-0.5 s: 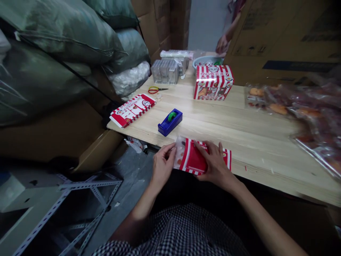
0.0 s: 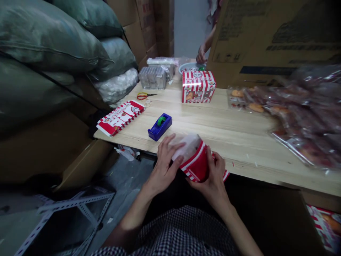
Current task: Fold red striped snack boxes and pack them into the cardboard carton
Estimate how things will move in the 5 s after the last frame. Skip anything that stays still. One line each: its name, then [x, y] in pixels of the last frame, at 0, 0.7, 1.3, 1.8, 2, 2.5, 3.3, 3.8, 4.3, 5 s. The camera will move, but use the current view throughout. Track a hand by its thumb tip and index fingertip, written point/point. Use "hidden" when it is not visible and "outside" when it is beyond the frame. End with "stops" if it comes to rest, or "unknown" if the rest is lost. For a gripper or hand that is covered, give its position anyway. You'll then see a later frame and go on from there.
red striped snack box: [198, 161] [203, 194] [203, 200] [202, 197] [204, 195] [205, 200] [200, 207] [201, 202] [202, 203] [201, 207]
clear plastic snack packet: [182, 167] [203, 188] [204, 189] [204, 186] [205, 185] hidden hidden hidden hidden hidden
left hand: [186, 161]/[187, 146] [192, 181]/[197, 174] [192, 179]/[196, 168] [193, 180]/[196, 178] [193, 179]/[198, 174] [192, 181]/[202, 180] [191, 176]/[197, 175] [198, 173]/[201, 173] [196, 176]/[202, 175] [193, 185]/[202, 178]
right hand: [189, 175]/[210, 147] [221, 186]/[213, 177] [219, 185]/[215, 180] [226, 184]/[218, 182] [221, 187]/[217, 178] [221, 188]/[216, 185] [213, 182]/[206, 177] [210, 175]/[202, 172] [213, 181]/[204, 173] [208, 187]/[202, 182]

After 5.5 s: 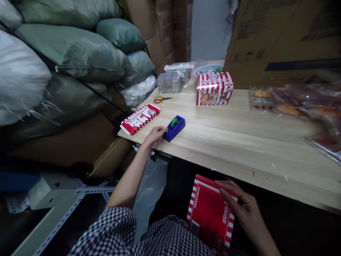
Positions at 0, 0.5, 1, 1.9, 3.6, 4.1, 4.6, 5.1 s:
red striped snack box: [212, 212] [212, 209] [219, 184] [226, 208] hidden hidden hidden hidden
red striped snack box: [141, 118] [141, 118] [141, 118] [141, 118] [141, 118] [140, 118] [148, 114] [220, 193]
left hand: [169, 128]/[167, 132] [165, 133]/[164, 137] [201, 172]/[203, 167] [209, 205]/[220, 196] [208, 172]/[216, 158] [145, 121]/[141, 117] [127, 132]/[130, 128] [209, 190]/[205, 172]
right hand: [222, 191]/[216, 185] [223, 190]/[217, 184] [229, 198]/[222, 188] [235, 222]/[241, 200] unknown

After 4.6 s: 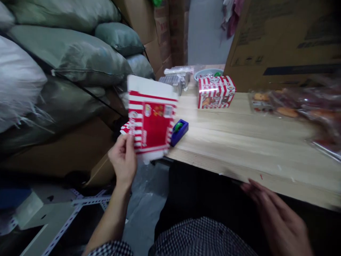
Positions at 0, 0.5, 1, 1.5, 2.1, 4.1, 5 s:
red striped snack box: [152, 119] [230, 198] [234, 199] [221, 207] [225, 209] [220, 212] [222, 213]
left hand: [134, 139]/[136, 134] [222, 196]/[215, 177] [234, 201]/[231, 193] [213, 180]/[211, 168] [211, 178]/[211, 171] [214, 174]/[214, 170] [216, 179]/[220, 175]

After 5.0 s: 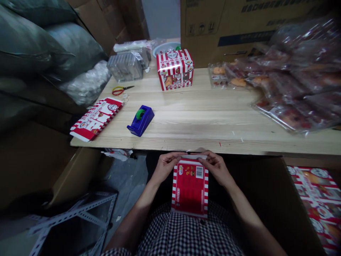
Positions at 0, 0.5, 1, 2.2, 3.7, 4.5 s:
red striped snack box: [190, 186] [190, 190] [192, 186] [193, 189] [195, 191] [196, 191]
left hand: [181, 159]/[185, 154] [181, 160]/[186, 159] [185, 156]/[189, 155] [184, 163]/[191, 160] [188, 171]/[196, 161] [190, 164]/[196, 163]
right hand: [200, 160]/[197, 157] [202, 162]/[196, 160] [201, 157]/[196, 153] [208, 164]/[200, 159] [209, 166]/[206, 166] [206, 167]/[202, 167]

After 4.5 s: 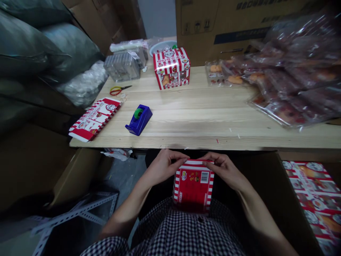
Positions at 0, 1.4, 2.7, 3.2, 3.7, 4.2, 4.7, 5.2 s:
red striped snack box: [194, 186] [190, 188] [199, 194] [199, 187] [200, 190] [198, 185] [190, 185] [189, 184]
left hand: [188, 160]/[193, 159] [178, 173]/[183, 167] [188, 186]/[188, 186] [193, 178]/[195, 170] [196, 181]/[202, 175] [194, 177]/[198, 168] [174, 161]/[175, 145] [136, 124]/[132, 126]
right hand: [203, 162]/[199, 163] [203, 167]/[196, 159] [218, 182]/[206, 169] [209, 179]/[204, 167] [212, 183]/[207, 173] [207, 174]/[203, 168] [198, 166]/[194, 161] [196, 165]/[193, 161]

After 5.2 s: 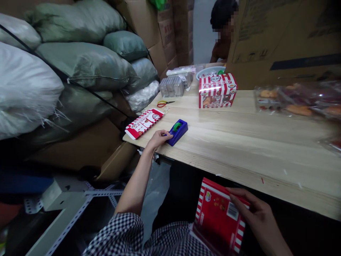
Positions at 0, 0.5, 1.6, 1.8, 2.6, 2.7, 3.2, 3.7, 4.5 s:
red striped snack box: [220, 217] [224, 216] [213, 184] [218, 185] [215, 163] [209, 154] [210, 150] [211, 149] [205, 151]
clear plastic snack packet: hidden hidden hidden hidden hidden hidden outside [329, 175] [165, 164]
left hand: [175, 135]/[170, 136] [168, 134]/[167, 136] [211, 179]/[201, 161] [212, 182]/[198, 159] [212, 147]/[213, 142] [211, 140]/[211, 137] [204, 146]/[204, 138] [254, 189]/[268, 163] [154, 168]/[153, 162]
right hand: [231, 198]/[227, 192] [242, 198]/[240, 191] [222, 199]/[218, 187] [225, 198]/[221, 189] [276, 166]/[274, 156] [326, 169]/[329, 161] outside [331, 228]/[320, 220] [215, 167]/[199, 140]

